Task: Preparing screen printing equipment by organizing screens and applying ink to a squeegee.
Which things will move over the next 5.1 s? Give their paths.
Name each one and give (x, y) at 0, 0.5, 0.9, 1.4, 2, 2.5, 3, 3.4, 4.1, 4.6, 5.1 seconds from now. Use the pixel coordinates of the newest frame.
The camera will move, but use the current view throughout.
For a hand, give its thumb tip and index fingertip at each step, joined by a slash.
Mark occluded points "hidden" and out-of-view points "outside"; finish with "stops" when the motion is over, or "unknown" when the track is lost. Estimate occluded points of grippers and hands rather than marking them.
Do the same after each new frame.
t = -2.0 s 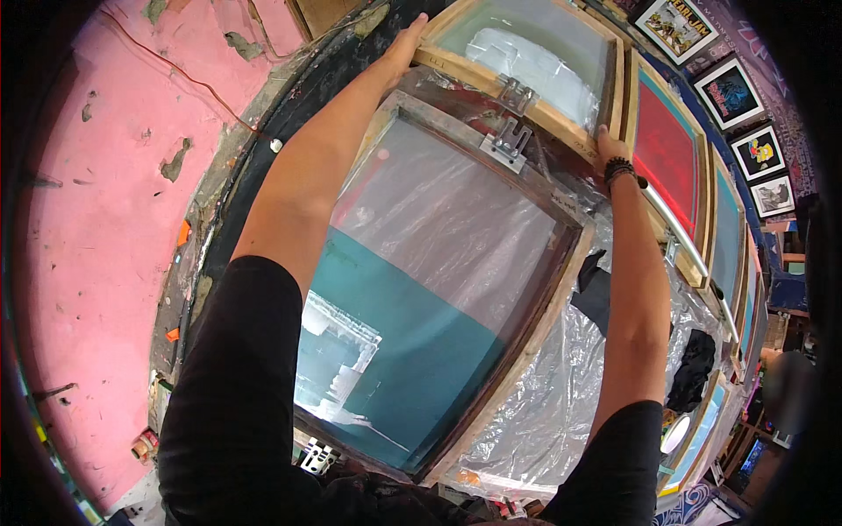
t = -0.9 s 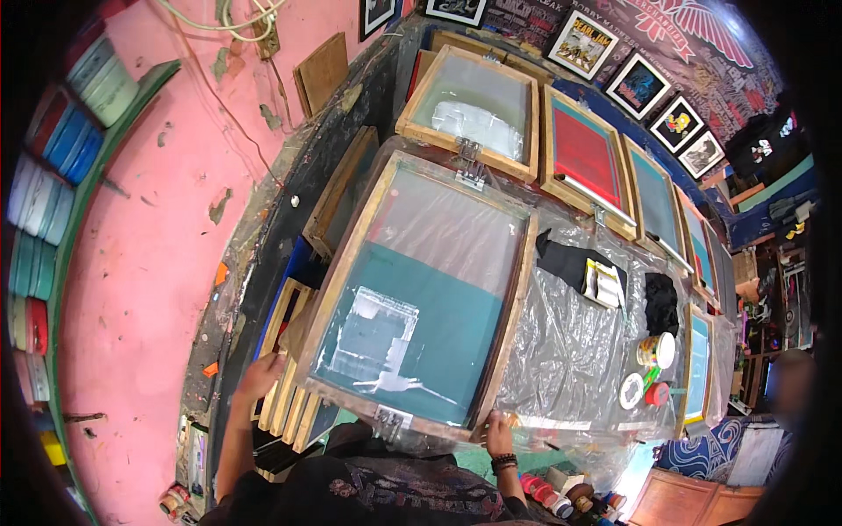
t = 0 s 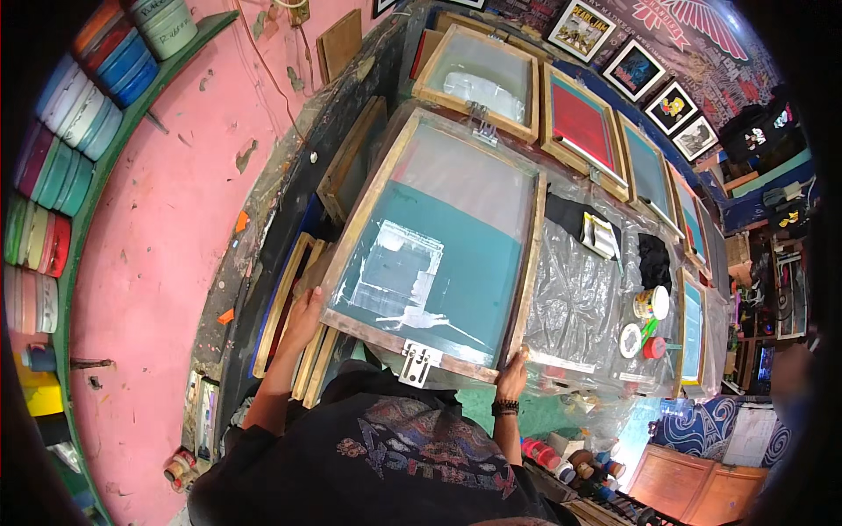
wooden screen with half teal, half grey mesh: (445, 234) (449, 239) (466, 213) (501, 83) (493, 63) (483, 70) (488, 76) (506, 83) stops
left hand: (318, 286)/(320, 287) (319, 287)/(312, 287) (324, 261)/(324, 263) (396, 97)/(390, 107) (415, 60)/(415, 75) (415, 65)/(410, 78) (416, 69)/(409, 85) (385, 86)/(389, 98) (299, 239)/(305, 239) (380, 248)/(386, 247) (560, 317)/(559, 315)
right hand: (527, 351)/(509, 366) (530, 368)/(510, 383) (551, 349)/(529, 366) (583, 169)/(570, 189) (559, 112)/(554, 130) (552, 109)/(548, 127) (548, 114)/(551, 134) (547, 131)/(547, 136) (567, 324)/(557, 319) (586, 372)/(571, 362) (605, 397)/(600, 392)

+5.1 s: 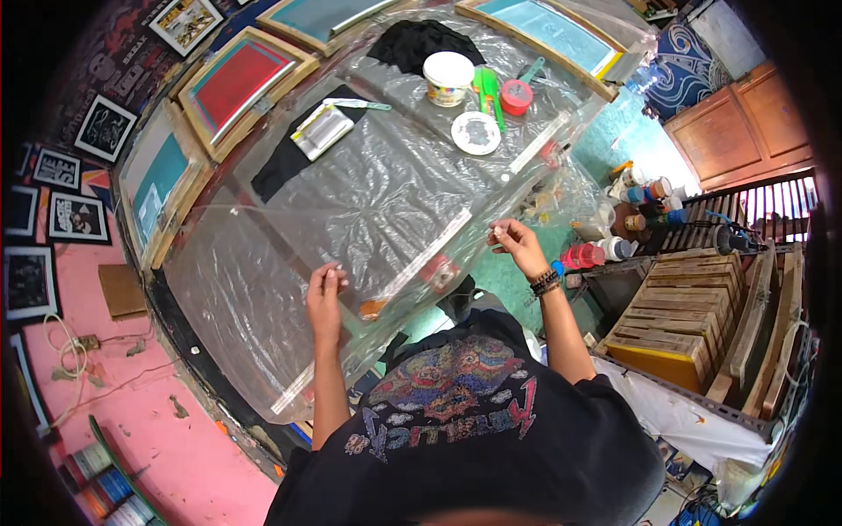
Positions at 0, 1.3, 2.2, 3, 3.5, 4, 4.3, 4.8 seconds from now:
wooden screen with blue mesh and round emblem: (550, 29) (549, 39) (552, 45) (590, 25) (405, 127) (308, 277) (281, 301) (271, 310)
large metal squeegee with yellow blade: (616, 66) (616, 66) (616, 66) (643, 115) (487, 209) (392, 329) (358, 359) (332, 373)
left hand: (331, 272)/(337, 264) (591, 94)/(578, 97) (586, 94)/(570, 100) (586, 91)/(566, 83) (350, 286)/(341, 276) (302, 421)/(302, 407) (284, 431)/(285, 420) (256, 417)/(261, 407)
right hand: (498, 228)/(492, 227) (601, 21)/(603, 26) (598, 37)/(603, 46) (657, 46)/(648, 50) (536, 70)/(525, 81) (381, 184)/(388, 192) (344, 229)/(355, 235) (324, 256)/(335, 259)

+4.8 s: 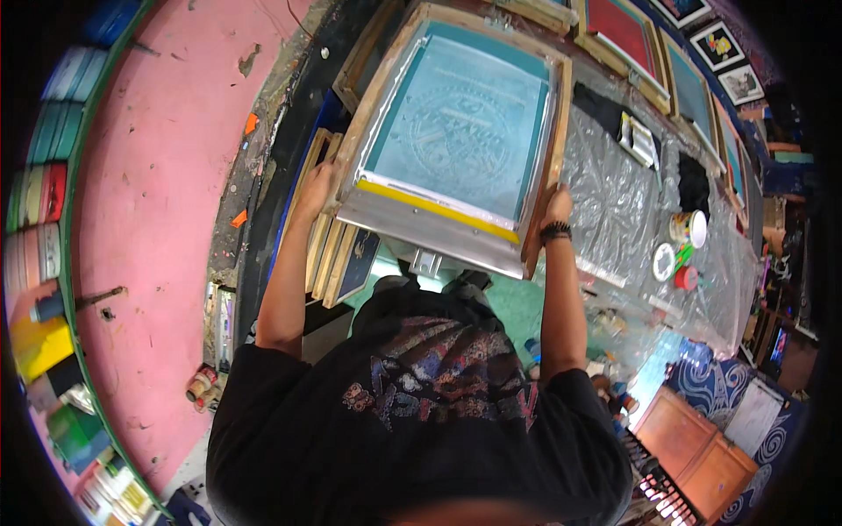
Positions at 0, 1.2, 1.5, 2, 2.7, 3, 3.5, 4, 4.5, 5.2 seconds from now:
large metal squeegee with yellow blade: (432, 226) (419, 215) (422, 216) (443, 177) (442, 176) (425, 188) (435, 214) (431, 219) (419, 194) (429, 176)
left hand: (333, 164)/(338, 162) (316, 202)/(323, 199) (325, 200)/(328, 195) (326, 196)/(332, 193) (327, 196)/(336, 194) (325, 196)/(333, 194) (317, 181)/(324, 189) (319, 181)/(328, 186) (324, 180)/(330, 187) (327, 179)/(336, 189)
right hand: (562, 181)/(550, 188) (458, 253)/(449, 229) (465, 253)/(456, 229) (486, 210)/(491, 194) (483, 197)/(485, 182) (471, 210)/(473, 192) (451, 222)/(447, 206) (447, 224)/(443, 214) (466, 213)/(457, 198) (468, 199)/(463, 182)

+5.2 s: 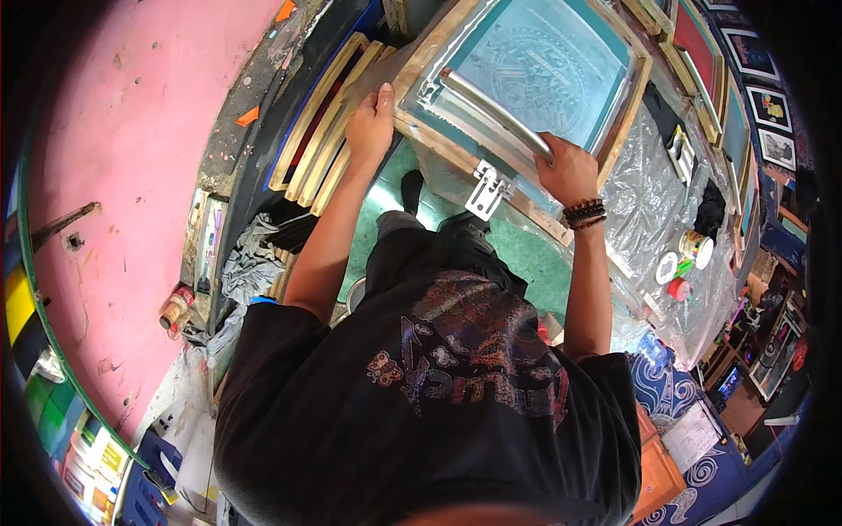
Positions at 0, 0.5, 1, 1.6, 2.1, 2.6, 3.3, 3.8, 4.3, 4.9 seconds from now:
large metal squeegee with yellow blade: (497, 116) (487, 124) (484, 135) (496, 129) (590, 128) (655, 217) (673, 263) (684, 340) (680, 367) (691, 362)
left hand: (386, 86)/(385, 99) (388, 85)/(387, 103) (389, 85)/(387, 101) (393, 84)/(387, 97) (391, 84)/(389, 98) (368, 99)/(360, 98) (482, 100)/(462, 69) (652, 239)/(649, 230) (678, 246)/(690, 225) (691, 261)/(707, 234)
right hand: (543, 156)/(540, 136) (535, 163)/(527, 140) (530, 172)/(525, 152) (531, 171)/(540, 153) (576, 187)/(583, 180) (619, 220)/(641, 201) (654, 262)/(663, 252) (683, 340)/(686, 330) (678, 371)/(680, 360) (689, 367)/(690, 359)

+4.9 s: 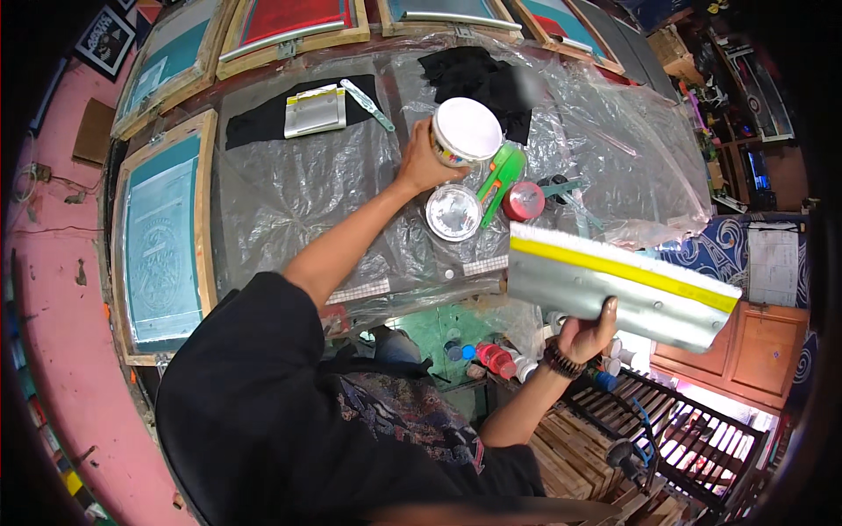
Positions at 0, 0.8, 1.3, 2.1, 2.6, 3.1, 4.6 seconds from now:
large metal squeegee with yellow blade: (616, 287) (282, 363) (242, 346) (241, 304) (212, 270) (233, 215) hidden
white ink tub with colourful label: (463, 134) (122, 295) (112, 308) (112, 319) (103, 359) (103, 391) (127, 342)
left hand: (464, 169)/(435, 118) (181, 301)/(113, 268) (170, 305)/(100, 280) (171, 322)/(103, 291) (160, 369)/(93, 325) (157, 407)/(89, 353) (184, 361)/(123, 302)
right hand: (613, 303)/(616, 280) (248, 351)/(256, 272) (210, 312)/(190, 260) (200, 273)/(185, 247) (177, 250)/(177, 225) (203, 184)/(186, 155) unknown

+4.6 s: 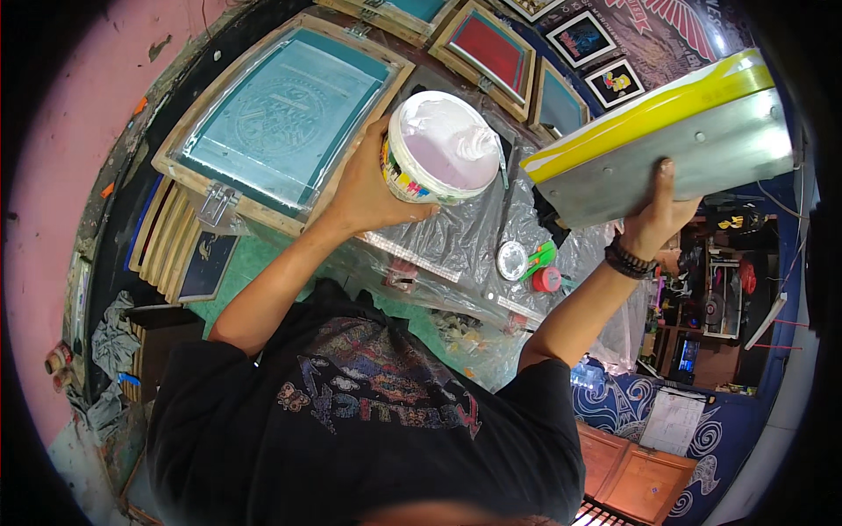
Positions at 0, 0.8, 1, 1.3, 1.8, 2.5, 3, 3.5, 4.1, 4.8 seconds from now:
large metal squeegee with yellow blade: (658, 145) (600, 62) (568, 56) (551, 57) (542, 99) (567, 186) (583, 200) (645, 242) (603, 264) (587, 276)
white ink tub with colourful label: (439, 149) (420, 142) (420, 142) (415, 137) (407, 139) (423, 164) (423, 165) (418, 182) (385, 193) (375, 201)
left hand: (434, 207)/(398, 115) (414, 197)/(379, 107) (411, 198)/(379, 101) (405, 194)/(375, 95) (390, 199)/(362, 93) (405, 220)/(387, 118) (407, 221)/(383, 124) (409, 234)/(383, 148) (388, 246)/(353, 166) (380, 253)/(349, 178)
right hand: (663, 158)/(691, 146) (620, 72)/(643, 50) (582, 84)/(605, 53) (549, 119)/(570, 79) (562, 160)/(567, 133) (594, 218)/(602, 197) (605, 233)/(614, 220) (630, 256)/(646, 249) (607, 275)/(614, 269) (593, 288)/(598, 282)

